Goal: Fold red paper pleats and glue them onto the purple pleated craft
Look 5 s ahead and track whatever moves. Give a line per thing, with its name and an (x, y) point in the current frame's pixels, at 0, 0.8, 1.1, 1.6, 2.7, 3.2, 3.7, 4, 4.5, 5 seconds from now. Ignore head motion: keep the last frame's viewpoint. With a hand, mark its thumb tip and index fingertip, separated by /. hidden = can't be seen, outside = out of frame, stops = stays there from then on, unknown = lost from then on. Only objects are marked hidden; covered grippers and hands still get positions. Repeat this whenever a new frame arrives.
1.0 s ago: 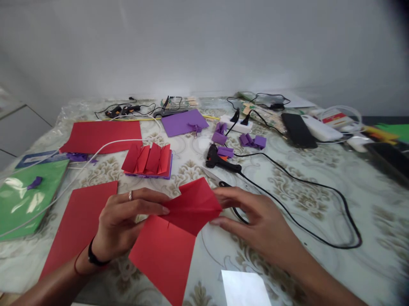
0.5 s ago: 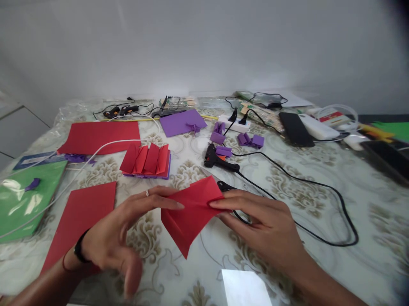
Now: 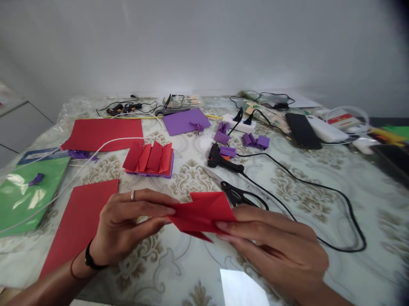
creased red paper piece: (201, 213) (204, 220) (200, 223) (197, 228) (192, 222) (187, 217) (187, 217) (185, 219) (185, 211) (182, 211)
left hand: (170, 218)/(179, 214) (181, 220)/(185, 219) (181, 223)/(183, 220) (177, 228)/(165, 217) unknown
right hand: (226, 225)/(220, 232) (199, 242)/(195, 211) (217, 225)/(202, 219) (223, 231)/(204, 226) (197, 221)/(204, 236) (195, 222)/(203, 235) (197, 217)/(200, 233) (200, 215)/(206, 234) (201, 215)/(203, 222) (206, 208)/(206, 225)

